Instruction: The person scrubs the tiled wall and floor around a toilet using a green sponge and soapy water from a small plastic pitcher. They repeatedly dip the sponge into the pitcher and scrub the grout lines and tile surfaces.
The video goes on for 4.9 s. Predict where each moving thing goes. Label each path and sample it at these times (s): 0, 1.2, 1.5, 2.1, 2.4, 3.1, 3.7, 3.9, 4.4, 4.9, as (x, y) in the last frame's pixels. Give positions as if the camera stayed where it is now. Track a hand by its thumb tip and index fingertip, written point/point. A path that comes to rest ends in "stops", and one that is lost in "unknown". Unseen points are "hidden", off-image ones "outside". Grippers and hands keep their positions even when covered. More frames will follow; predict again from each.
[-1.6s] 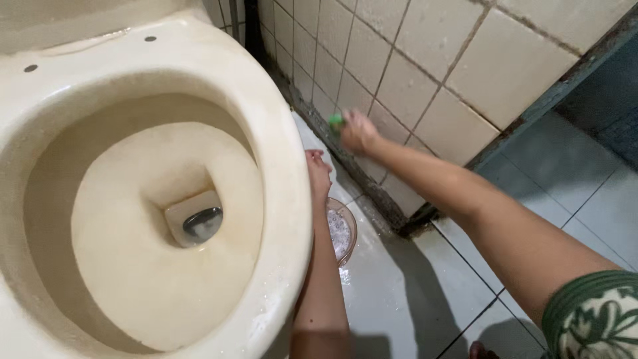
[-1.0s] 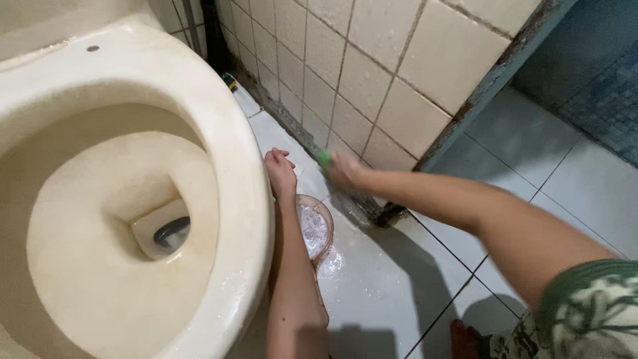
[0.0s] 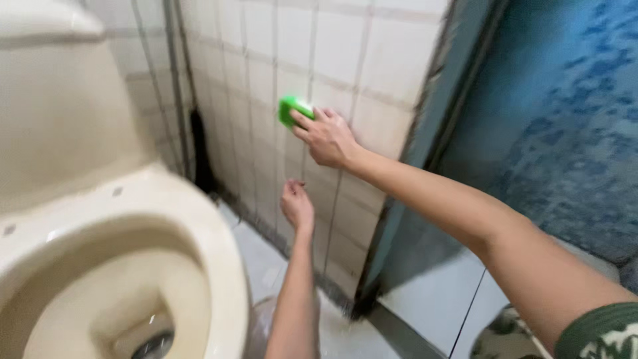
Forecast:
green scrub brush: (296, 112) (272, 20) outside (224, 114) (204, 58) (230, 171) (246, 207) (221, 139) (246, 207) (240, 197)
left hand: (294, 178)/(301, 182) (252, 83)/(262, 109) (240, 103)/(252, 115) (231, 148)/(232, 159) (230, 146)/(230, 154) (224, 168)/(224, 172) (230, 179)/(228, 179) (233, 181)/(231, 181) (236, 189)/(232, 188) (230, 190)/(230, 191)
right hand: (318, 146)/(300, 132) (274, 42)/(270, 21) (260, 2)/outside (235, 125)/(233, 123) (217, 81)/(210, 73) (235, 187)/(232, 177) (249, 216)/(245, 208) (228, 159)/(226, 149) (255, 229)/(254, 220) (239, 212)/(235, 206)

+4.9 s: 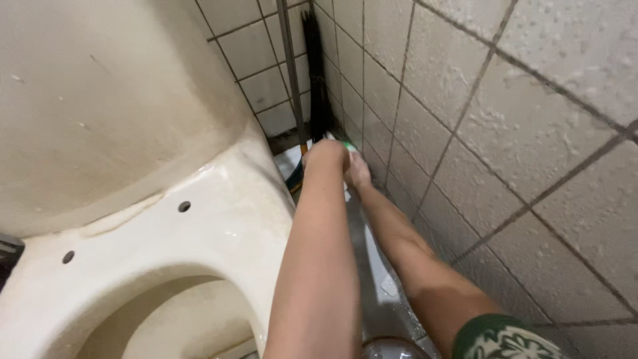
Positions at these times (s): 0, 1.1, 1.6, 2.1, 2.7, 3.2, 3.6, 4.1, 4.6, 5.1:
green scrub brush: (350, 149) (352, 47) (398, 186) (424, 248) outside outside outside (452, 349) (452, 326) (426, 311)
left hand: (337, 170)/(336, 166) (329, 128)/(328, 135) (359, 189)/(353, 182) (371, 299)/(367, 299) outside outside outside outside outside (364, 345)/(362, 344)
right hand: (346, 172)/(342, 160) (361, 93)/(352, 68) (403, 211)/(397, 189) (425, 268)/(423, 246) outside/(430, 346) outside outside outside outside/(467, 341) (442, 341)/(428, 311)

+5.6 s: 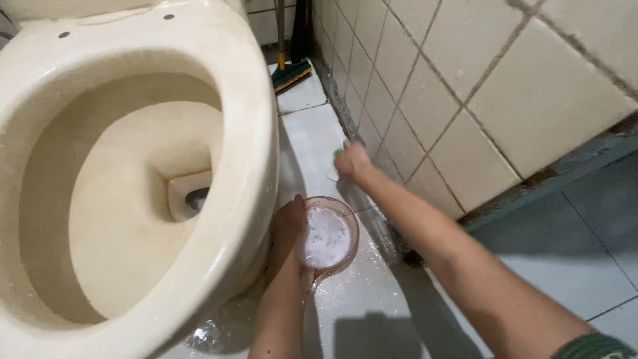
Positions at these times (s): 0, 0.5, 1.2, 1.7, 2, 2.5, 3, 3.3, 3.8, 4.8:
green scrub brush: (340, 155) hidden hidden hidden (365, 103) (383, 85) (369, 151) (384, 259) (379, 231) (463, 234)
left hand: (303, 205)/(299, 207) (305, 165)/(310, 167) (318, 149)/(321, 161) (333, 140)/(333, 150) (346, 150)/(339, 160) (354, 147)/(350, 160) (355, 153)/(356, 168) (362, 163)/(361, 171) (348, 168)/(352, 174) (390, 213)/(398, 216)
right hand: (345, 172)/(345, 172) (345, 145)/(342, 138) (343, 149)/(343, 141) (350, 156)/(352, 142) (368, 127)/(367, 122) (384, 131)/(372, 110) (386, 186)/(381, 171) (409, 276)/(407, 270) (380, 253)/(378, 239) (453, 237)/(455, 241)

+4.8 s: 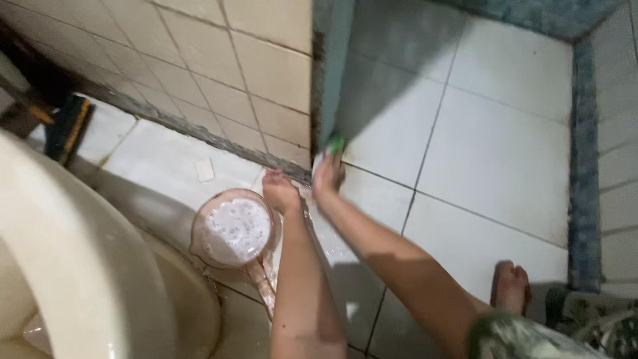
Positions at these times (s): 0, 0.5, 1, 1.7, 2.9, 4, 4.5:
green scrub brush: (334, 147) (329, 158) (331, 159) (329, 165) (297, 198) (244, 131) (177, 87)
left hand: (275, 176)/(283, 173) (282, 166)/(297, 178) (274, 173)/(286, 176) (265, 169)/(281, 182) (242, 174)/(257, 178) (209, 171)/(223, 172) (200, 182)/(213, 181)
right hand: (330, 154)/(334, 156) (322, 172)/(335, 158) (324, 175)/(333, 166) (327, 173)/(334, 161) (312, 220)/(297, 208) (280, 168)/(267, 161) (220, 130)/(188, 116)

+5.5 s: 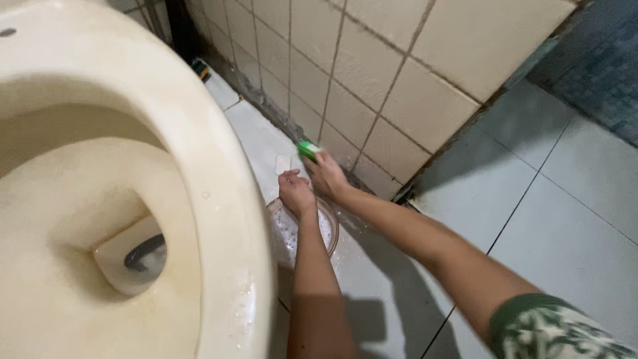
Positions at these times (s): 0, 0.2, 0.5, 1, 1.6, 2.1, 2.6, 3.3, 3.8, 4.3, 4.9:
green scrub brush: (309, 151) (345, 184) (312, 159) (291, 152) (285, 132) (274, 120) (298, 78) (347, 98) (356, 101) (340, 52) outside
left hand: (288, 172)/(296, 172) (288, 172)/(295, 171) (291, 173)/(293, 171) (283, 184)/(284, 178) (273, 153)/(273, 147) (260, 159)/(260, 154) (270, 124)/(286, 133) (303, 89)/(310, 109) (310, 110)/(307, 104) (292, 58)/(290, 51) (275, 27)/(300, 32)
right hand: (317, 179)/(317, 170) (350, 210)/(344, 198) (319, 187)/(310, 172) (298, 173)/(290, 163) (293, 164)/(290, 155) (277, 145)/(275, 136) (306, 113)/(295, 98) (370, 128)/(344, 111) (384, 130)/(353, 119) (368, 91)/(338, 72) (310, 5)/outside

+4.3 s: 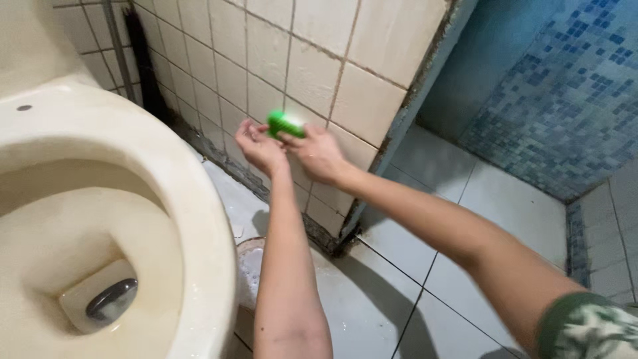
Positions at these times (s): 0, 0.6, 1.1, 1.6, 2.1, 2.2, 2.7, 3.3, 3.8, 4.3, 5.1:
green scrub brush: (285, 126) (255, 68) outside (245, 151) (274, 188) (272, 205) (288, 264) (271, 247) (264, 208) (290, 234) (277, 242)
left hand: (252, 130)/(250, 125) (239, 112)/(257, 114) (237, 126)/(257, 129) (235, 180)/(248, 173) (274, 205)/(279, 210) (282, 229)/(284, 236) (248, 275)/(245, 275) (242, 225)/(248, 225) (243, 238)/(248, 232) (249, 238)/(254, 232) (235, 230)/(236, 225)
right hand: (307, 150)/(285, 138) (262, 100)/(250, 77) outside (258, 175)/(255, 168) (283, 205)/(279, 197) (278, 210)/(274, 203) (295, 258)/(286, 257) (282, 239)/(270, 239) (285, 212)/(277, 204) (286, 211)/(284, 206) (289, 241)/(277, 236)

